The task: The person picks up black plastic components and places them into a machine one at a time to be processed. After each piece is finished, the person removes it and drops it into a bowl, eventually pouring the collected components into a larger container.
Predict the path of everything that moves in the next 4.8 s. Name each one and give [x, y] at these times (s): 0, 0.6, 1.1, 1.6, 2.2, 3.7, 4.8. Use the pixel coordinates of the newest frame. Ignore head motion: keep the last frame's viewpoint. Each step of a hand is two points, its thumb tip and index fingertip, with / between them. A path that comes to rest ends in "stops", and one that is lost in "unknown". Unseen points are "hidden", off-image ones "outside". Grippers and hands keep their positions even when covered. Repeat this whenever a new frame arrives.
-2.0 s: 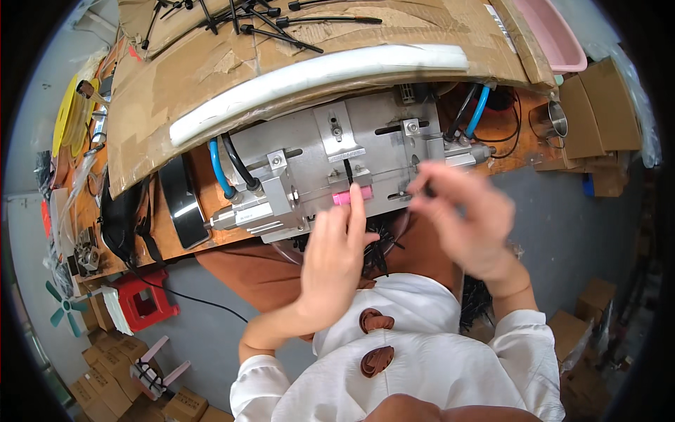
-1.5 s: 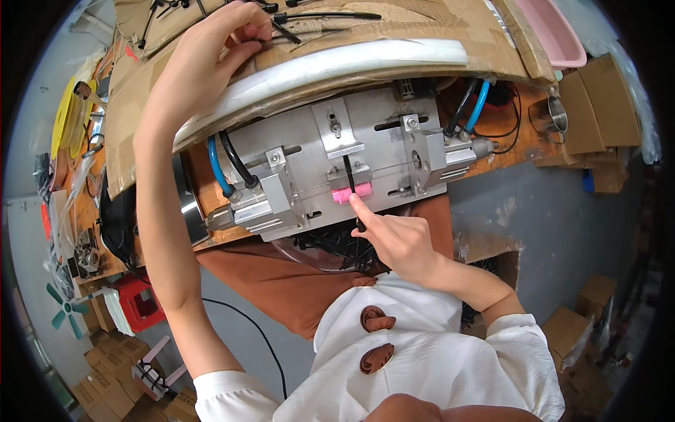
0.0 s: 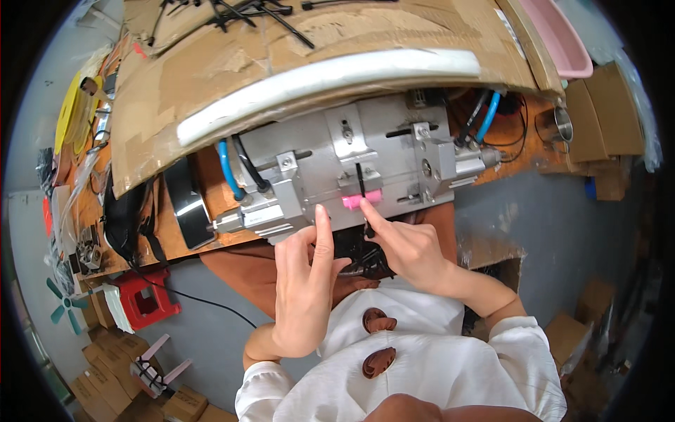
black plastic stem: [362, 187] [364, 201] [364, 201] hidden hidden hidden hidden
black plastic stem: hidden [227, 10] [246, 27] [306, 101] [361, 178] hidden hidden
black plastic stem: hidden hidden outside [431, 25] [484, 91] [364, 208] hidden
black plastic stem: hidden hidden [253, 45] [253, 45] [253, 45] [350, 186] hidden
black plastic stem: hidden hidden hidden hidden hidden [322, 34] [334, 85]
left hand: [337, 263]/[327, 208] [208, 7]/outside [227, 53]/[234, 31] [346, 249]/[345, 232] [370, 237]/[369, 196] [348, 248]/[350, 204] [317, 189]/[342, 125]
right hand: [379, 238]/[365, 199] outside outside [487, 40]/[458, 34] [488, 160]/[488, 133] outside [396, 193]/[379, 156]

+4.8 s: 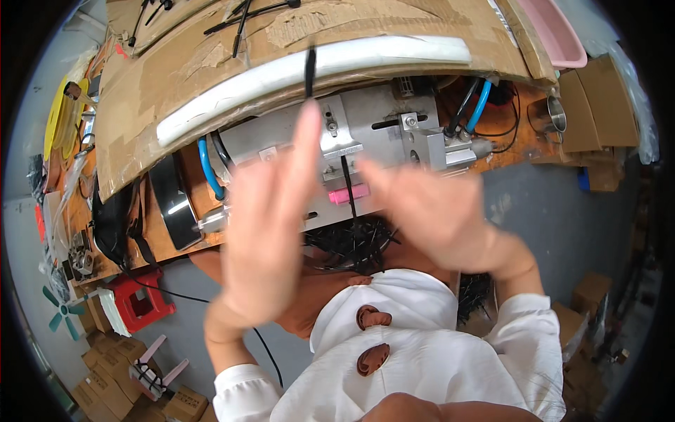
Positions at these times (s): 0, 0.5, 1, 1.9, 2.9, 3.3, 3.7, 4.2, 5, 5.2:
translucent pink bowl of black parts: [346, 241] [346, 241] [346, 241] [346, 241] [346, 241] [346, 241] [346, 241] [346, 241] [351, 227] [414, 219]
black plastic stem: [310, 74] [345, 171] hidden hidden hidden hidden hidden hidden hidden hidden
black plastic stem: [251, 15] [251, 15] [285, 70] [345, 177] [343, 170] hidden hidden hidden hidden hidden
black plastic stem: hidden hidden hidden hidden [420, 184] [347, 178] [344, 174] hidden hidden hidden
left hand: [296, 184]/[318, 115] [354, 232]/[350, 183] [296, 4]/outside [342, 245]/[345, 199] [348, 238]/[349, 189] [337, 265]/[323, 223] [332, 272]/[314, 228] [287, 226]/[280, 211] [261, 205]/[257, 198] [307, 199]/[309, 193]
right hand: [380, 185]/[360, 147] outside [373, 234]/[363, 203] outside [406, 230]/[414, 202] [361, 236]/[353, 197] [363, 239]/[355, 193] [355, 250]/[346, 212] [404, 169]/[407, 157] [459, 166]/[463, 154]

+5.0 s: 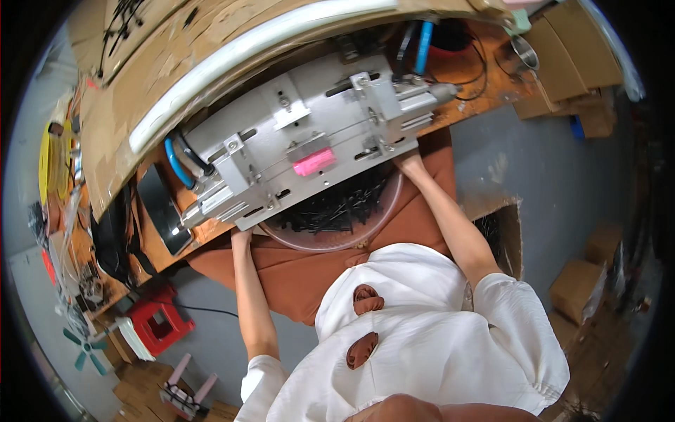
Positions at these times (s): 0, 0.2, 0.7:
translucent pink bowl of black parts: [332, 203] [394, 182] [500, 191]
left hand: [253, 204]/[249, 198] [294, 188]/[296, 183] [399, 201]/[394, 212]
right hand: [385, 142]/[387, 130] [441, 129]/[443, 117] [510, 139]/[504, 122]

